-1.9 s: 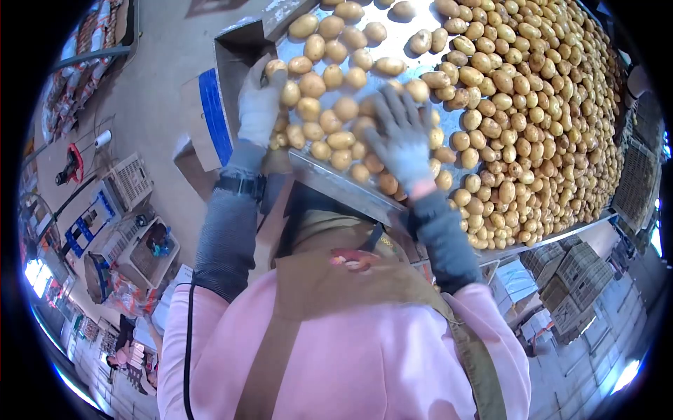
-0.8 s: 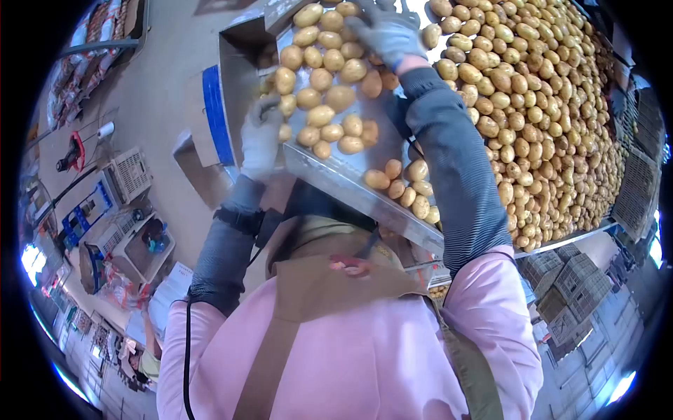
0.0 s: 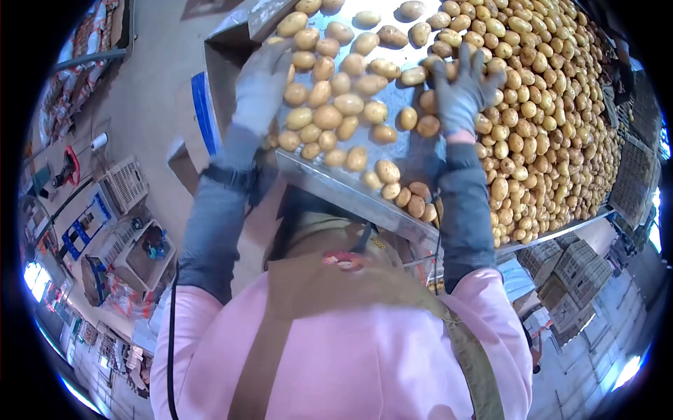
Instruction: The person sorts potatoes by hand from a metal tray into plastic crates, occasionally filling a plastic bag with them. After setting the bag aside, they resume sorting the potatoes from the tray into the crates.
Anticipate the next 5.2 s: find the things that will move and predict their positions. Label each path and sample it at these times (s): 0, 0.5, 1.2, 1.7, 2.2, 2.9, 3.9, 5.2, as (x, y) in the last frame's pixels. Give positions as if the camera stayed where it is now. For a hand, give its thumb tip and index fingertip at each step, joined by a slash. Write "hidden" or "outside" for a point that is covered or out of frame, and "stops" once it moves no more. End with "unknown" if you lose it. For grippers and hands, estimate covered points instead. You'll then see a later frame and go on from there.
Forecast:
small yellow potato: hidden hidden (350, 163) (352, 212) (373, 189) hidden hidden hidden
left hand: (289, 58)/(289, 41) (281, 99)/(273, 81) (353, 171)/(351, 149) (351, 207)/(345, 193) (359, 201)/(367, 181) (380, 131)/(381, 116) (303, 129)/(303, 118) (350, 72)/(341, 58)
right hand: (433, 62)/(459, 48) (357, 101)/(357, 70) (357, 172)/(361, 144) (345, 225)/(354, 194) (393, 188)/(411, 161) (424, 100)/(422, 87) (386, 103)/(401, 76) (370, 138)/(368, 124)

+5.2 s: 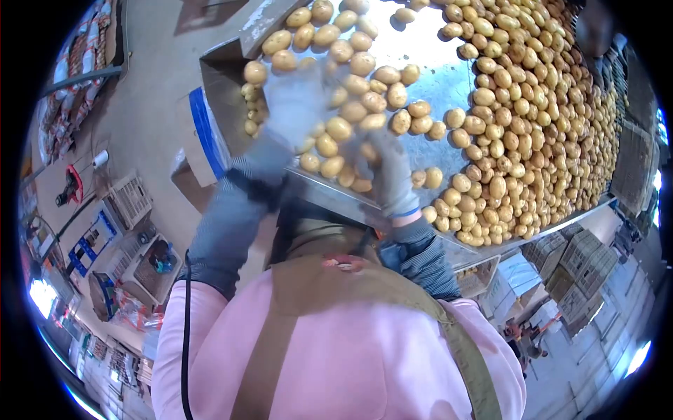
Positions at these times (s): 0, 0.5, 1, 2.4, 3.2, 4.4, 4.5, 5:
yellow-brown potato: (369, 152) (467, 279) hidden hidden hidden hidden hidden hidden
round brown potato: hidden hidden hidden (427, 192) (494, 301) hidden hidden hidden
left hand: (343, 85)/(333, 72) (382, 89)/(381, 84) (316, 131)/(325, 123) (437, 172)/(444, 153) (497, 246)/(512, 243) (455, 185)/(450, 186) (464, 194)/(459, 194) (487, 226)/(483, 222)
right hand: (366, 149)/(363, 135) (468, 275)/(467, 271) (430, 133)/(454, 115) (417, 196)/(431, 182) (491, 299)/(498, 300) (507, 223)/(507, 220) (504, 226)/(504, 227) (523, 209)/(527, 206)

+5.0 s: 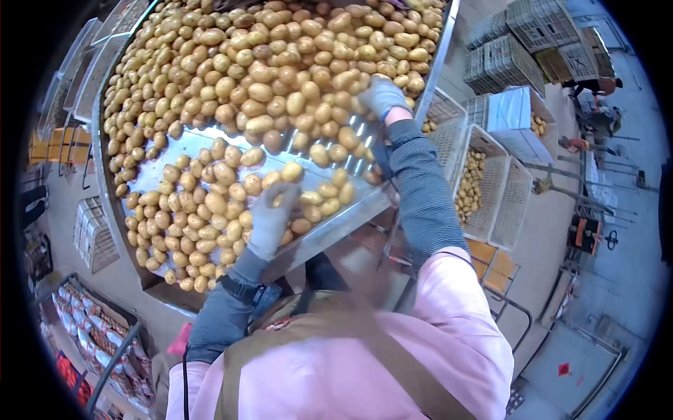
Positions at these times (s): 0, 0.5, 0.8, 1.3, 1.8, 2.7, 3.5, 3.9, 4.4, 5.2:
oval tan potato: hidden (368, 187) (452, 160) hidden hidden hidden hidden hidden hidden hidden
left hand: (299, 187)/(301, 186) (359, 183)/(367, 157) (279, 54)/(283, 44) (258, 59)/(260, 52) (357, 27)/(352, 11) (331, 64)/(329, 53) (255, 203)/(264, 201) (219, 225)/(223, 224) (226, 241)/(232, 234) (356, 163)/(359, 153)
right hand: (365, 99)/(373, 87) (368, 175)/(362, 160) (465, 153)/(456, 145) (304, 56)/(304, 41) (445, 139)/(451, 133) (338, 61)/(350, 43) (306, 59)/(313, 39) (315, 59)/(309, 55) (287, 170)/(297, 146) (359, 215)/(342, 207)

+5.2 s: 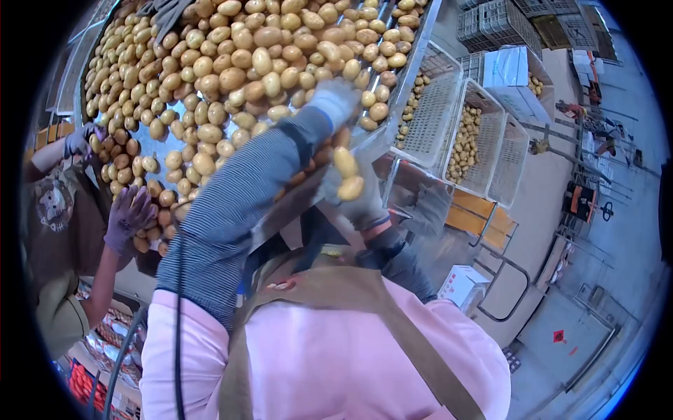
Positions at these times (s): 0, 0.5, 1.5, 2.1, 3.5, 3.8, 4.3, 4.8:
pair of oblong yellow potatoes: (348, 174) (366, 148) hidden hidden hidden hidden hidden hidden
left hand: (347, 109)/(350, 99) (327, 108)/(342, 95) (237, 228)/(238, 218) (178, 268)/(173, 265) (164, 246)/(160, 257) (149, 259)/(149, 254) (159, 258)/(160, 251) (160, 274)/(164, 264)
right hand: (352, 160)/(334, 153) (331, 157)/(350, 126) (424, 114)/(417, 104) (209, 128)/(200, 107) (207, 242)/(198, 242) (192, 246)/(181, 244) (186, 230)/(170, 221) (204, 245)/(192, 240)

